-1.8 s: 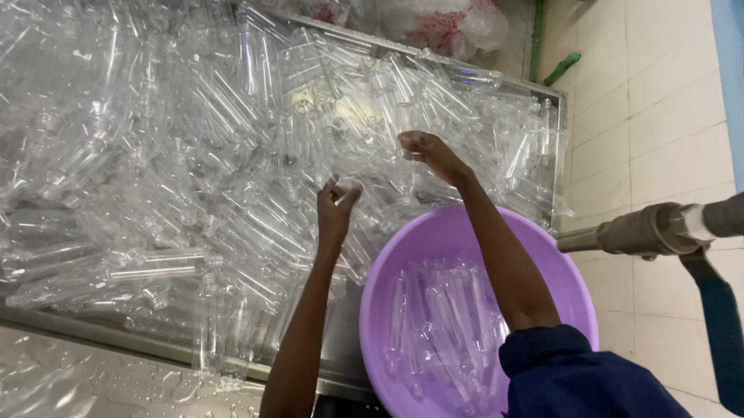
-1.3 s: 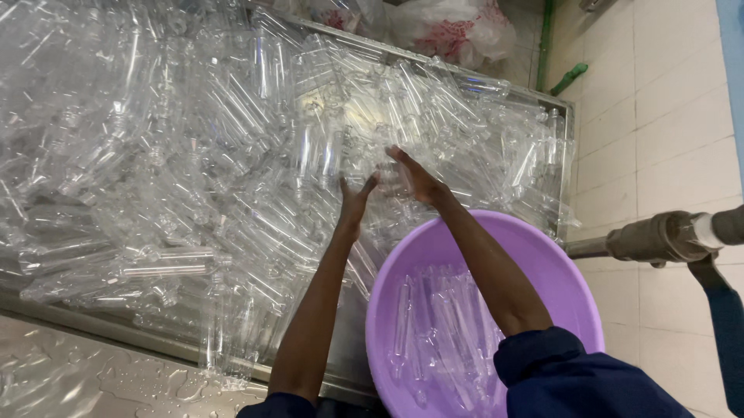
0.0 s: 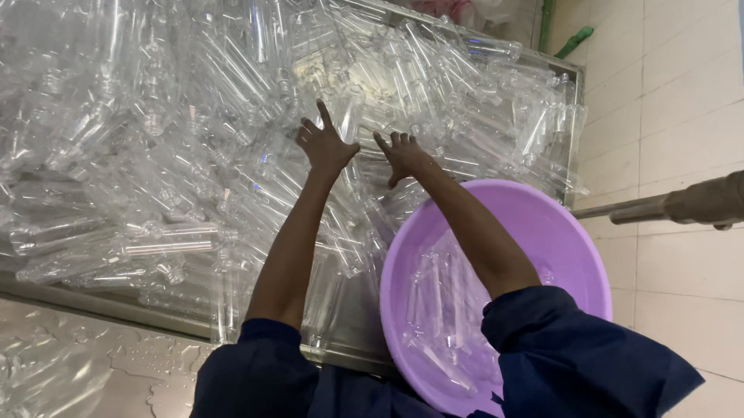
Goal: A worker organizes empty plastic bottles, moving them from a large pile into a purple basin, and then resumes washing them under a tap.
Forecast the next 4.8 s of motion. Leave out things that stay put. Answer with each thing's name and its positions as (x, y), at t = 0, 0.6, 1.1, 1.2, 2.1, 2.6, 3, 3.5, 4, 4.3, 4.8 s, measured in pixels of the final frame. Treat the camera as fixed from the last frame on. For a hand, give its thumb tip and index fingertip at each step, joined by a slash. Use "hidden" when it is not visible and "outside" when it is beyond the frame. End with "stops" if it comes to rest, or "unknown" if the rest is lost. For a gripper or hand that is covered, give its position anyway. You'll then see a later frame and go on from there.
purple plastic basin: (495, 302) (495, 302) (495, 302) (495, 302) (495, 302) (492, 312) (474, 289) (457, 284) stops
bunch of clear plastic bottles: (363, 145) (376, 172) (375, 171) (378, 169) (555, 313) hidden hidden hidden hidden hidden hidden
clear plastic bottle: hidden hidden hidden hidden hidden hidden hidden hidden (287, 190) (362, 269) (534, 270)
clear plastic bottle: hidden hidden hidden hidden hidden outside outside outside (569, 388) (560, 293) (568, 303)
left hand: (373, 148)/(317, 92) (370, 160)/(328, 159) (395, 183)/(346, 158) (399, 197)/(340, 162) (572, 399)/(536, 330) (408, 364)/(373, 334) (344, 309)/(341, 294) (303, 301)/(276, 282) (302, 243)/(316, 209) (371, 309)/(344, 266) (546, 320)/(513, 259)
right hand: (384, 200)/(370, 133) (369, 146)/(386, 151) (368, 144)/(357, 158) (368, 138)/(349, 147) (601, 302)/(570, 283) (613, 316)/(611, 322) (595, 306)/(592, 303) (610, 349)/(609, 337) (529, 396)/(547, 347) (513, 306)/(542, 279) outside/(719, 244)

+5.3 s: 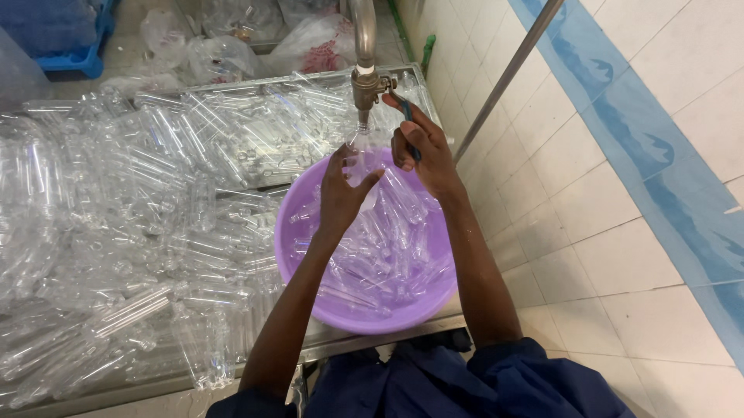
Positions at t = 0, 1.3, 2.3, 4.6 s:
clear plastic bottle: (362, 168) (373, 166) (368, 159) outside
clear plastic bottle: (403, 195) (435, 178) (441, 162) (355, 172)
left hand: (385, 180)/(353, 157) (395, 169)/(349, 147) (390, 166)/(350, 141) outside
right hand: (406, 132)/(388, 106) (421, 156)/(422, 135) (410, 171)/(422, 131) (377, 137)/(382, 128)

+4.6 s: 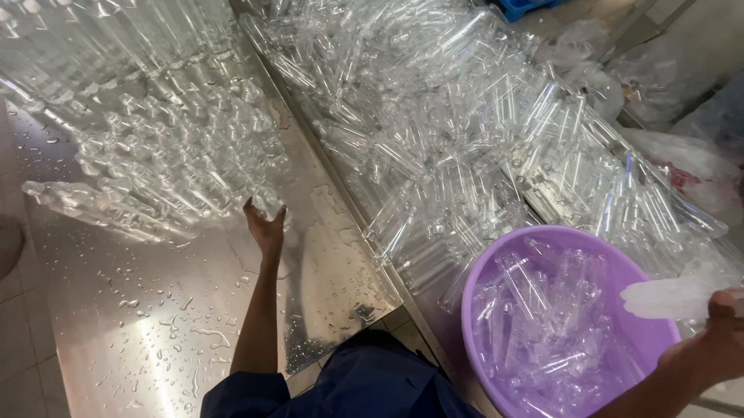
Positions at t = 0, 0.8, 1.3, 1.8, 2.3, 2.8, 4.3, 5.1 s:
clear plastic bottle: (674, 298) (711, 312) (705, 297) (697, 297) (618, 275) (359, 233) hidden hidden
clear plastic bottle: hidden hidden hidden (682, 381) (684, 329) (673, 303) (704, 300) (706, 293)
left hand: (288, 205)/(249, 193) (699, 370)/(716, 272) (707, 341)/(708, 276) (696, 334)/(689, 276) (617, 315)/(611, 261) (382, 247)/(351, 223) (696, 343)/(693, 281) (696, 346)/(688, 286)
right hand: (719, 304)/(739, 306) (697, 312)/outside (620, 379)/(600, 345) (662, 387)/(692, 365) (684, 308)/(703, 309) (725, 305)/(733, 302) outside (708, 372)/(725, 371)

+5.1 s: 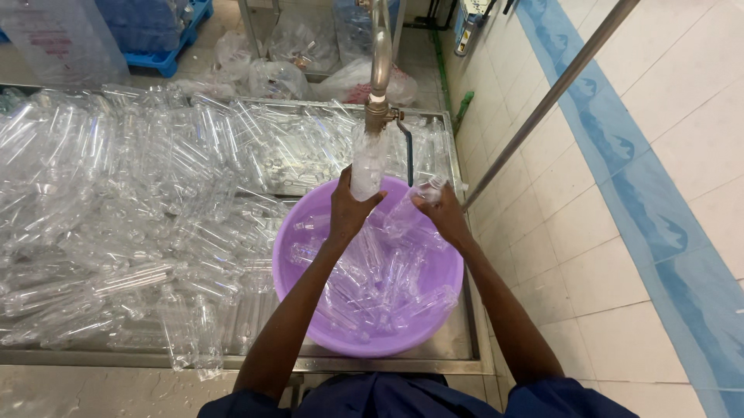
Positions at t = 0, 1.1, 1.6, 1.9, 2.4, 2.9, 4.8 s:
clear plastic bottle: (366, 165) outside outside outside hidden hidden outside
clear plastic bottle: (412, 209) (363, 184) (363, 181) (362, 179) (362, 176) (362, 161) outside
left hand: (391, 198)/(360, 168) (148, 413)/outside outside outside (206, 337)/(147, 346) (388, 188)/(354, 148) outside
right hand: (410, 204)/(421, 191) (381, 162)/(371, 161) unknown

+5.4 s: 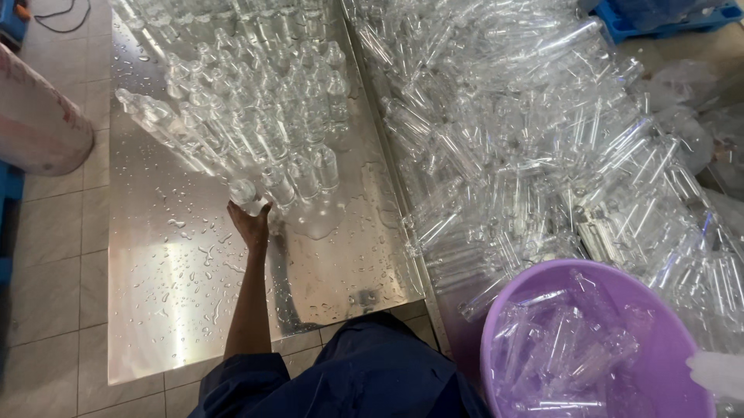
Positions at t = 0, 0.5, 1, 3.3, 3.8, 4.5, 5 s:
clear plastic bottle: (743, 369) (743, 376) outside hidden hidden hidden hidden
left hand: (275, 205)/(230, 201) (383, 233)/(350, 213) outside unknown

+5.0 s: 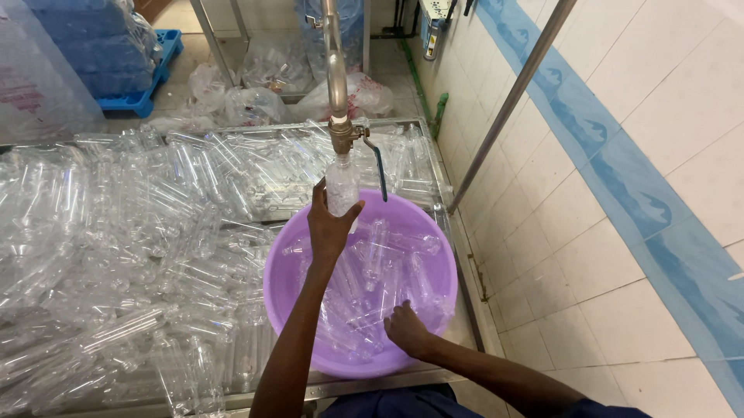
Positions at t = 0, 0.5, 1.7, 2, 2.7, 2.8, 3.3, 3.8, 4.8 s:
clear plastic bottle: (421, 311) (396, 205) (342, 208) (343, 209) (341, 202) (342, 203) (342, 198) (345, 196) hidden
clear plastic bottle: hidden hidden hidden hidden hidden hidden (414, 229) (401, 206) (343, 214)
right hand: (402, 333)/(394, 327) (375, 220)/(386, 182) (330, 208)/(345, 177) (330, 214)/(345, 184) (360, 245)/(346, 225) (384, 281)/(351, 267) (409, 231)/(406, 221) (386, 209)/(393, 186) (339, 212)/(348, 192)

